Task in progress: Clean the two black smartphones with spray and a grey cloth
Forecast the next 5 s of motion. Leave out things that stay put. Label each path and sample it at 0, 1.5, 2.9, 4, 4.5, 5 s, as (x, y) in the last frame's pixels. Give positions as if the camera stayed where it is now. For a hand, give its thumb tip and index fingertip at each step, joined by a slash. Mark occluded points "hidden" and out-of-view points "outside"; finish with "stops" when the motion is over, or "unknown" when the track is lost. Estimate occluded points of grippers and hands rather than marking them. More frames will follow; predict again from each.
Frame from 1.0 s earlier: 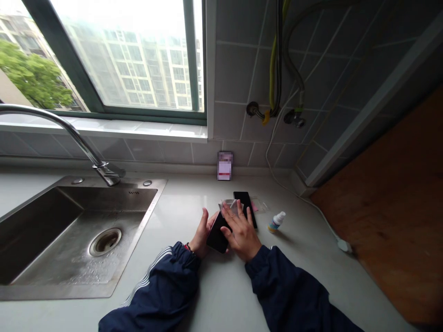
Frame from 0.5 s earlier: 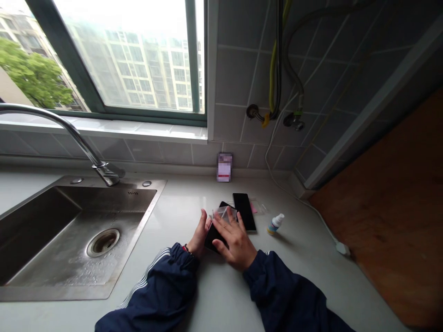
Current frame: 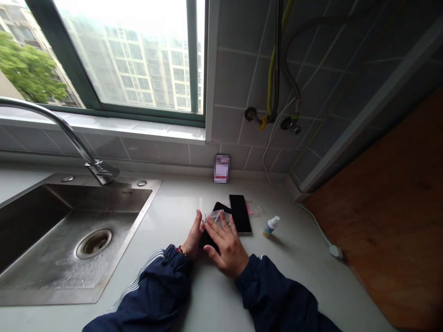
black smartphone with rounded corners: (213, 229) (212, 231) (215, 233) (216, 237) (215, 236) (208, 221)
grey cloth: (217, 220) (219, 218) (218, 219) (224, 211) (224, 210) (208, 230)
left hand: (202, 210)/(220, 212) (202, 212)/(215, 214) (203, 212)/(219, 209) (207, 216)/(220, 212) (207, 215)/(221, 211) (188, 210)/(212, 208)
right hand: (208, 244)/(207, 220) (213, 244)/(208, 222) (212, 239)/(212, 216) (220, 229)/(221, 208) (218, 230)/(223, 207) (200, 264)/(198, 236)

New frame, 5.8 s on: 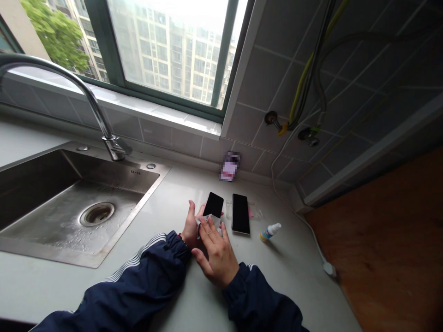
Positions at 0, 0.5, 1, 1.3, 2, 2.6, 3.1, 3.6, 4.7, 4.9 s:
black smartphone with rounded corners: (211, 212) (214, 221) (213, 217) (215, 222) (215, 219) (214, 219) (215, 220) (214, 218) (216, 230) (216, 228)
grey cloth: (210, 223) (221, 212) (224, 209) (228, 206) (231, 209) (232, 214) (232, 218) (243, 218) (233, 215) (229, 215)
left hand: (194, 200)/(215, 200) (203, 202)/(222, 202) (199, 200)/(219, 200) (203, 203)/(220, 202) (203, 202)/(220, 203) (204, 202)/(221, 205) (205, 202)/(221, 203) (200, 201)/(224, 206) (209, 205)/(230, 212) (208, 205)/(228, 209)
right hand: (195, 251)/(198, 222) (208, 232)/(216, 209) (216, 229)/(218, 210) (217, 228)/(221, 209) (231, 217)/(234, 213) (232, 218)/(234, 212) (233, 217)/(234, 221) (254, 211)/(252, 216) (233, 214)/(230, 214) (226, 220)/(229, 216)

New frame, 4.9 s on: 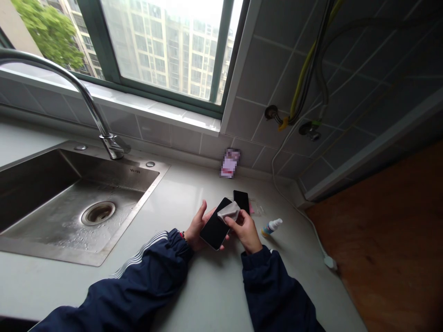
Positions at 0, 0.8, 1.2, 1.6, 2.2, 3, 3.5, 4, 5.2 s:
black smartphone with rounded corners: (217, 225) (219, 225) (220, 223) (216, 222) (213, 213) (215, 216) (217, 227) stops
grey cloth: (230, 212) (240, 210) (252, 208) (230, 213) (211, 231) (211, 233) (231, 215) (241, 213) (236, 213)
left hand: (209, 202)/(228, 206) (208, 202)/(231, 210) (207, 201)/(231, 210) (207, 201)/(227, 206) (202, 198)/(224, 204) (204, 200)/(226, 209) (208, 202)/(232, 213) stops
right hand: (227, 217)/(230, 213) (236, 209)/(230, 214) (250, 206)/(247, 204) (230, 219)/(226, 207) (210, 246)/(201, 235) (214, 242)/(204, 231) (236, 215)/(230, 203) (247, 209)/(246, 206) (233, 218)/(228, 214)

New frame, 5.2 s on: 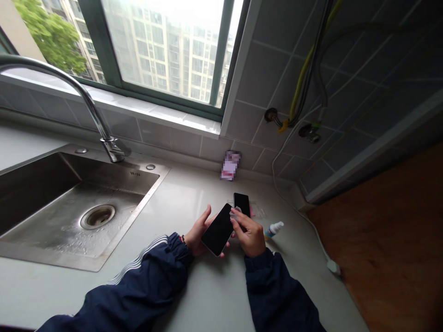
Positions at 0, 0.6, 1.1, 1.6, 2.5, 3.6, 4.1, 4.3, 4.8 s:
black smartphone with rounded corners: (219, 230) (225, 238) (219, 237) (220, 227) (220, 228) (218, 238) (219, 226) (218, 226) (220, 231)
grey cloth: (237, 216) (252, 227) (223, 219) (210, 229) (213, 226) (227, 213) (204, 238) (202, 241) (217, 223)
left hand: (212, 207)/(232, 215) (215, 209)/(238, 224) (213, 207)/(233, 216) (209, 204)/(227, 219) (209, 205)/(229, 217) (215, 208)/(235, 219) (209, 204)/(228, 216) (207, 203)/(227, 213) (209, 204)/(231, 218)
right hand: (234, 221)/(229, 217) (256, 211)/(251, 216) (224, 235)/(221, 216) (206, 262)/(207, 224) (211, 249)/(213, 219) (221, 228)/(226, 206) (200, 272)/(202, 232) (200, 277)/(200, 236) (214, 242)/(215, 217)

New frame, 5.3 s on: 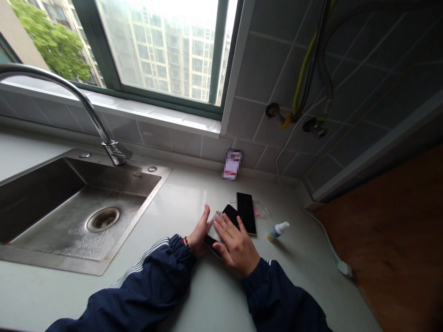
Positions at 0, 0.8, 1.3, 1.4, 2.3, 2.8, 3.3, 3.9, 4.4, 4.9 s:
black smartphone with rounded corners: (222, 230) (221, 223) (218, 222) (218, 221) (219, 227) (219, 222) (218, 220) (212, 218) (216, 219) (217, 217)
grey cloth: (216, 228) (209, 241) (222, 232) (221, 233) (239, 222) (228, 234) (218, 236) (222, 237) (228, 229) (237, 234)
left hand: (210, 205)/(232, 220) (208, 204)/(230, 213) (208, 203)/(228, 209) (209, 203)/(229, 209) (211, 206)/(231, 211) (210, 205)/(229, 209) (204, 204)/(225, 207) (199, 203)/(222, 209) (207, 202)/(225, 205) (217, 207)/(220, 206)
right hand: (216, 244)/(214, 221) (208, 264)/(207, 233) (220, 252)/(216, 228) (221, 250)/(217, 227) (227, 241)/(225, 218) (215, 265)/(212, 233) (202, 277)/(203, 236) (207, 263)/(206, 235) (219, 243)/(213, 228) (230, 234)/(227, 238)

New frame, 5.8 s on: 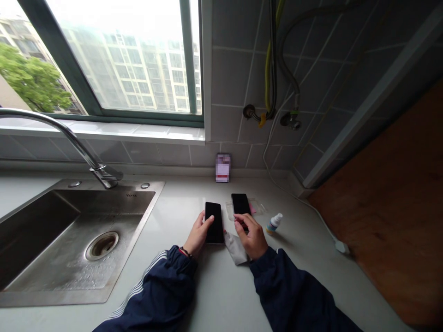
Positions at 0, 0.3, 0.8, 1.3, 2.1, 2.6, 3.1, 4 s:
left hand: (215, 215)/(214, 209) (212, 214)/(213, 211) (214, 215)/(209, 210) (224, 234)/(214, 208) (215, 231)/(206, 204) (214, 233)/(206, 204) (216, 230)/(208, 202) (235, 216)/(230, 194)
right hand: (238, 223)/(233, 217) (221, 243)/(224, 220) (214, 252)/(215, 222) (219, 253)/(220, 219) (233, 225)/(234, 210) (232, 222)/(244, 201) (238, 220)/(250, 198) (239, 219)/(250, 202)

